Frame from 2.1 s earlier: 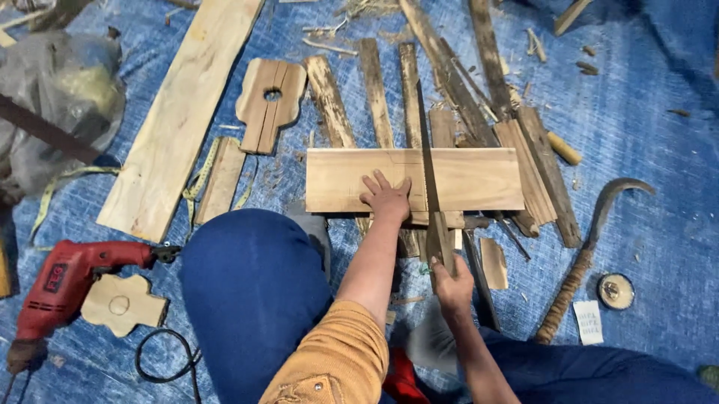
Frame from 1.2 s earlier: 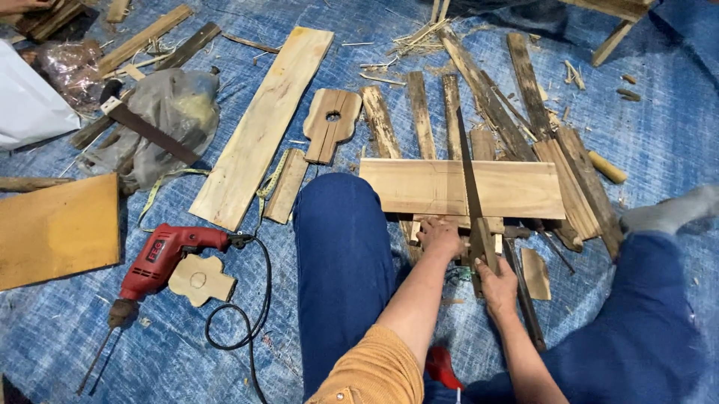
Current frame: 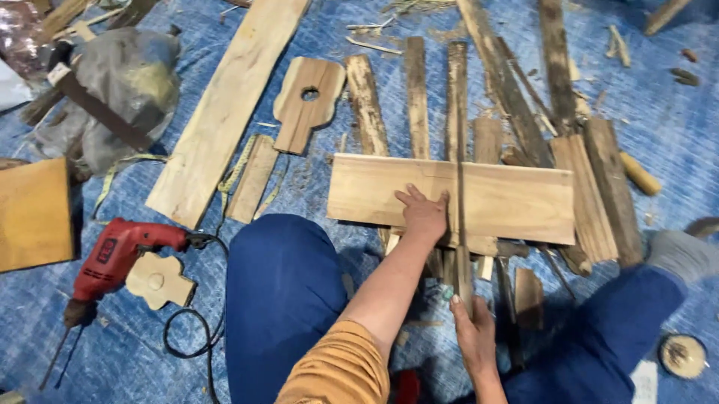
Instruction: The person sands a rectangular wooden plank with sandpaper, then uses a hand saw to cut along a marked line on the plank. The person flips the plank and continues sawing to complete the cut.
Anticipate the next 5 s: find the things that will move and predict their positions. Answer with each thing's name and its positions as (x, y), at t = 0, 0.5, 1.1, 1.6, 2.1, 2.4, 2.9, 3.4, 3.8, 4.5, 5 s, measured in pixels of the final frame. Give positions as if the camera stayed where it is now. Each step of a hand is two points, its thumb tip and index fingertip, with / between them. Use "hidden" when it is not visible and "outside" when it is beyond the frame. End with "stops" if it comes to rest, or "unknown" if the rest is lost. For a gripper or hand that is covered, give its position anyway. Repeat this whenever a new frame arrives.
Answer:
hand saw with wooden handle: (462, 224) (464, 225) (462, 223) (461, 188) (462, 186) (462, 227) (464, 179) (468, 254) (464, 170) (467, 231) (463, 198)
left hand: (424, 221)/(445, 191) (430, 220)/(448, 186) (421, 219)/(449, 187) (418, 219)/(449, 188) (417, 218)/(447, 188) (418, 218)/(447, 187) (442, 208)/(450, 192) (445, 206)/(451, 193) (444, 206)/(450, 192) (420, 219)/(449, 189) (420, 219)/(449, 189)
right hand: (458, 299)/(460, 315) (472, 296)/(463, 309) (451, 309)/(468, 299) (458, 264)/(463, 278) (459, 254)/(465, 261) (456, 309)/(460, 307) (456, 248)/(461, 253) (457, 333)/(464, 341) (460, 232)/(462, 239) (459, 310)/(467, 317) (454, 271)/(458, 279)

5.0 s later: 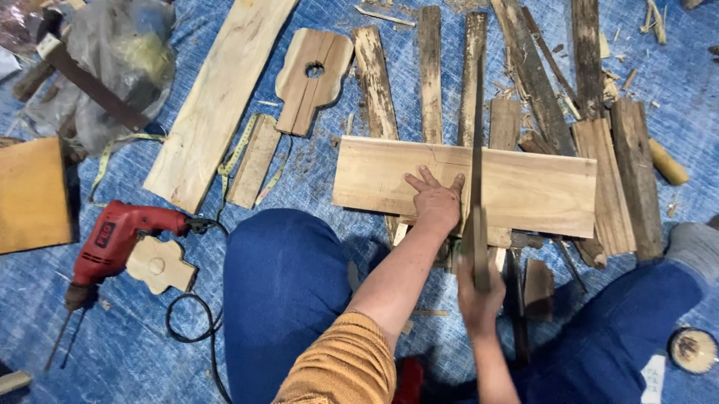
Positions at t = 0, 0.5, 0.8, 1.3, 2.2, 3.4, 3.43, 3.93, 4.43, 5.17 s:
hand saw with wooden handle: (476, 185) (482, 216) (478, 144) (477, 262) (480, 246) (486, 224) (486, 212) (482, 210) (490, 223) (485, 248)
rectangular wooden plank with pencil marks: (465, 185) (467, 184) (465, 184) (464, 187) (470, 174) (470, 166) (469, 166) (467, 168) (462, 153) (469, 169)
left hand: (430, 206)/(461, 174) (431, 206)/(462, 174) (472, 183)/(453, 176) (430, 203)/(462, 174) (451, 185)/(447, 180) (466, 170)/(462, 144) (465, 171)/(461, 145) (463, 171)/(459, 145) (468, 161)/(462, 139) (460, 125)/(438, 133)
right hand: (463, 262)/(467, 270) (472, 296)/(478, 301) (471, 209)/(473, 217) (462, 347)/(466, 355) (467, 333)/(470, 343) (479, 309)/(482, 317) (480, 298)/(485, 304) (475, 294)/(476, 304) (493, 313)/(495, 326) (477, 341)/(484, 350)

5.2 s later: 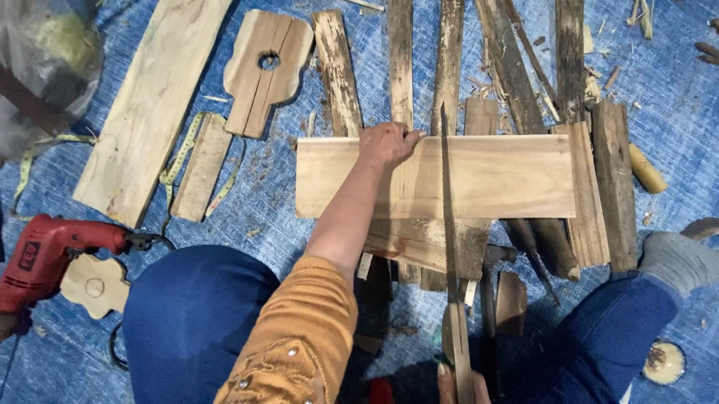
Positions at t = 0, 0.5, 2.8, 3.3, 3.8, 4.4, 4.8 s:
hand saw with wooden handle: (452, 264) (455, 291) hidden (456, 184) (455, 262) (460, 253) (458, 185)
rectangular wooden plank with pencil marks: (436, 177) (445, 221) (444, 192) stops
left hand: (425, 130)/(404, 136) (424, 198)/(414, 206) (416, 215)/(428, 170) (407, 208)/(428, 166) (408, 213)/(429, 167) (406, 212)/(434, 168) (409, 203)/(433, 170)
right hand: (440, 366)/(447, 375) (440, 396)/(444, 401) unknown

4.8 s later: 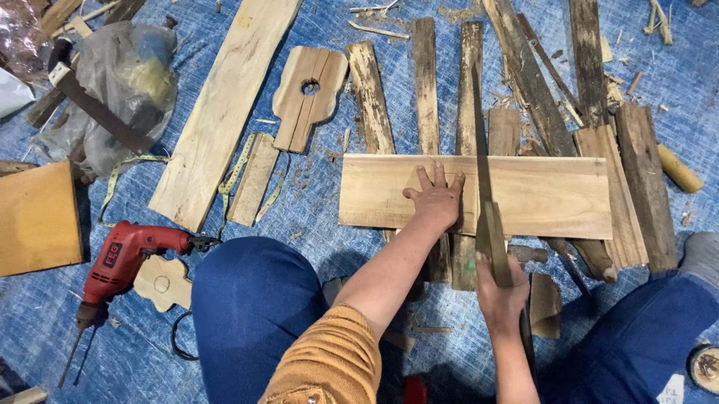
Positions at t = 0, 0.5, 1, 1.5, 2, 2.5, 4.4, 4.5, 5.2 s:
hand saw with wooden handle: (485, 185) (489, 258) (481, 186) (486, 263) (487, 267) (487, 266) hidden (488, 273) (484, 249)
left hand: (439, 205)/(461, 175) (436, 211)/(461, 174) (436, 208)/(460, 173) (446, 203)/(461, 175) (441, 225)/(465, 175) (435, 213)/(465, 176) (451, 199)/(466, 180) (448, 202)/(465, 182) (436, 220)/(466, 175)
right hand: (480, 260)/(481, 266) (483, 344)/(483, 356) (474, 262)/(473, 272) (475, 354)/(476, 366) (479, 365)/(479, 375) (480, 359)/(479, 372) unknown

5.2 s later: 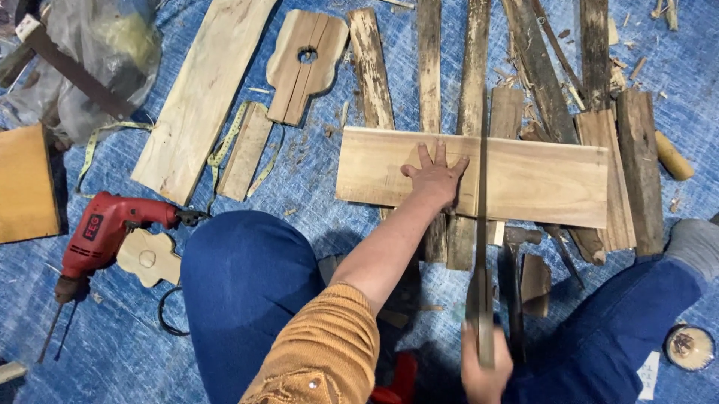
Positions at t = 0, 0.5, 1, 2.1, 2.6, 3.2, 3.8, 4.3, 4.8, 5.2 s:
hand saw with wooden handle: (482, 230) (490, 255) (487, 217) (499, 252) (644, 266) (631, 286) (628, 292) (619, 279) (622, 294) (624, 292)
rectangular wooden plank with pencil marks: (473, 176) (474, 168) (472, 175) (479, 162) (491, 170) (481, 179) (518, 205) (466, 174) (471, 206) (472, 211)
left hand: (435, 200)/(466, 156) (437, 198)/(468, 156) (424, 197)/(464, 160) (425, 194)/(468, 156) (441, 199)/(425, 160) (376, 168)/(373, 176) (386, 208)/(391, 201) (392, 236)/(389, 223) (464, 338)/(464, 331) (426, 245)/(419, 246)
right hand: (466, 323)/(471, 335) (481, 352)/(483, 358) (483, 298)/(488, 304) (507, 354)/(508, 352) (590, 349)/(590, 356) (584, 336)/(585, 338) (583, 331)/(585, 337) (568, 318)/(570, 324) (585, 331)/(587, 337) (582, 334)/(588, 336)

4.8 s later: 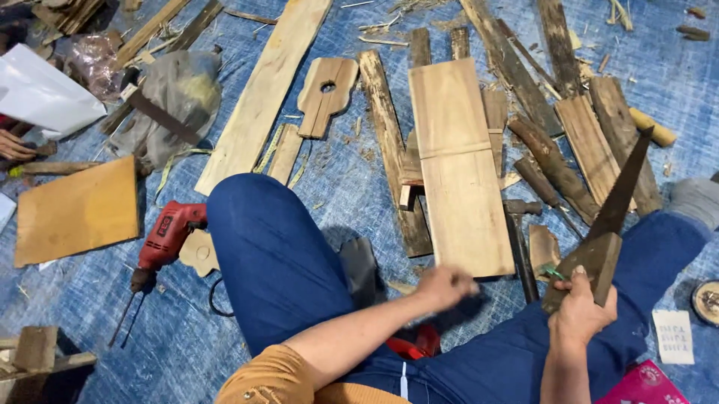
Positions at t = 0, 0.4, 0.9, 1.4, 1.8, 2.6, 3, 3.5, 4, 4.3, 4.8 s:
hand saw with wooden handle: (607, 227) (610, 227) (604, 223) (606, 217) (606, 217) (593, 200) (488, 167) (472, 159) (468, 155) (468, 157) (471, 147)
rectangular wooden plank with pencil marks: (461, 166) (465, 176) (464, 176) (471, 152) (472, 145) (471, 137) (478, 131) stops
left hand: (469, 282)/(470, 279) (431, 213)/(428, 220) (457, 198)/(450, 203) (478, 181)/(475, 185) (511, 165)/(507, 176) (443, 168)/(439, 147) (455, 162)/(449, 149) (439, 158)/(453, 135) (438, 159)/(452, 134) (436, 159)/(452, 134) (446, 154)/(453, 140)
right hand: (581, 267)/(585, 274) (580, 272)/(588, 275) (574, 271)/(579, 276) (570, 269)/(577, 275) (575, 272)/(580, 277) (552, 273)/(555, 285) (486, 237)/(488, 245) (469, 222)/(475, 230) (465, 218)/(470, 220) (463, 229)/(469, 226) (467, 215)/(473, 214)

